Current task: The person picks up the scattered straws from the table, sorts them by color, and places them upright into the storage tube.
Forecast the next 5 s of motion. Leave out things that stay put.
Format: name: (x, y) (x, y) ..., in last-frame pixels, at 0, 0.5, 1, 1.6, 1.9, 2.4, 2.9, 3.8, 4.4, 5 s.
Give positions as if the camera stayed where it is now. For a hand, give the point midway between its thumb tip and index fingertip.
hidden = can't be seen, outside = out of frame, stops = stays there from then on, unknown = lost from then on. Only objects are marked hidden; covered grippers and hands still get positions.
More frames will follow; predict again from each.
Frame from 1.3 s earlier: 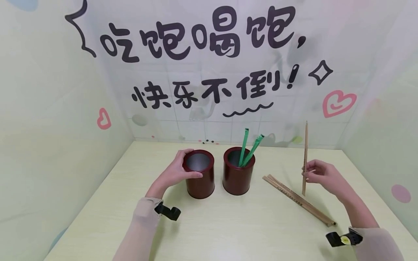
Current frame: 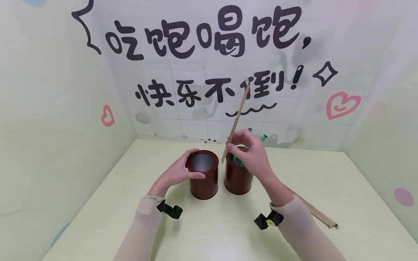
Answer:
brown paper-wrapped straw: (236, 122) (210, 127) (203, 168) stops
brown paper-wrapped straw: (306, 202) (306, 202) (306, 202) (306, 202) (306, 202) (306, 202) (306, 202) (306, 202) (306, 199) (309, 181)
right hand: (223, 142) (201, 144) (201, 146) (222, 147) (239, 148) (273, 151) (297, 167) (302, 195) (302, 202) (301, 187)

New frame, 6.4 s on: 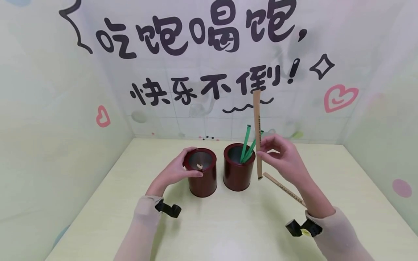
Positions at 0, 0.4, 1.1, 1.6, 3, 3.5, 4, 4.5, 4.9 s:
brown paper-wrapped straw: (258, 135) (247, 127) (215, 124) (206, 145) (195, 155) stops
right hand: (253, 150) (239, 143) (207, 140) (200, 139) (277, 146) (289, 159) (288, 174) (289, 193) (290, 197)

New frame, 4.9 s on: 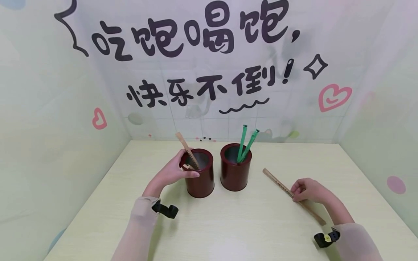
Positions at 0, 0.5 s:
brown paper-wrapped straw: (294, 196) (286, 178)
right hand: (287, 195) (281, 180)

